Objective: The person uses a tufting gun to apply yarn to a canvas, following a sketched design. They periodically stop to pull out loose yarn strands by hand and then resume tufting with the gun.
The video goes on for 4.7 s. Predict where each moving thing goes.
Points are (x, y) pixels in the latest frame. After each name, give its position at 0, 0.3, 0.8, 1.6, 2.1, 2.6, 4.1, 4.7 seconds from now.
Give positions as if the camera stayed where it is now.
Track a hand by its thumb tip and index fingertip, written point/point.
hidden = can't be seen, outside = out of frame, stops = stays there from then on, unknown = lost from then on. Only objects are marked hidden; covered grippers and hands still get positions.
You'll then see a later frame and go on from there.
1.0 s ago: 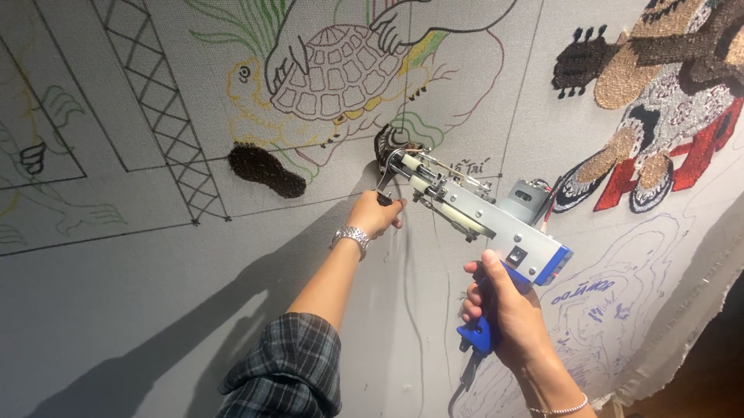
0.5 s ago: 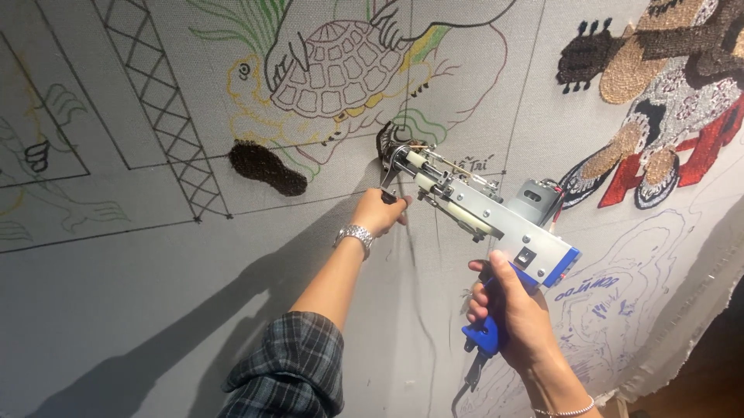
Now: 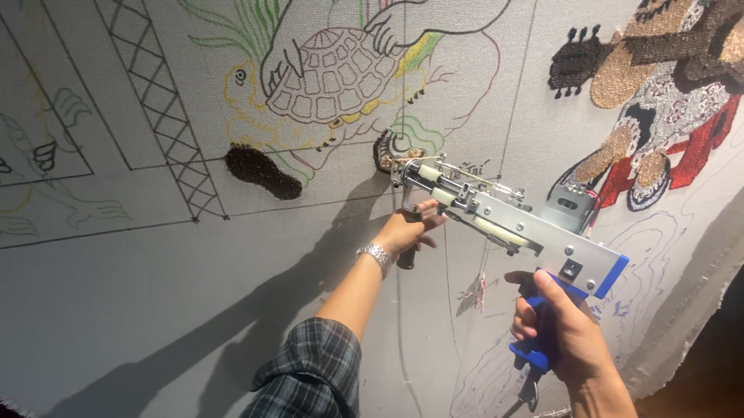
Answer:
silver and blue tufting gun: (515, 228) (523, 226) (528, 228) (525, 234) (522, 234) (523, 236) (530, 242) (532, 243)
left hand: (442, 219)/(438, 205) (452, 217)/(446, 207) (458, 221)/(451, 216) (387, 163)/(383, 157) (384, 157)/(381, 157) (389, 169)/(381, 166) (378, 155)/(376, 153) (382, 159)/(376, 154)
right hand: (542, 274)/(520, 282) (551, 276)/(524, 281) (565, 281)/(528, 282) (559, 280)/(529, 287) (561, 282)/(532, 291) (563, 285)/(528, 293) (575, 294)/(532, 299) (579, 296)/(533, 302)

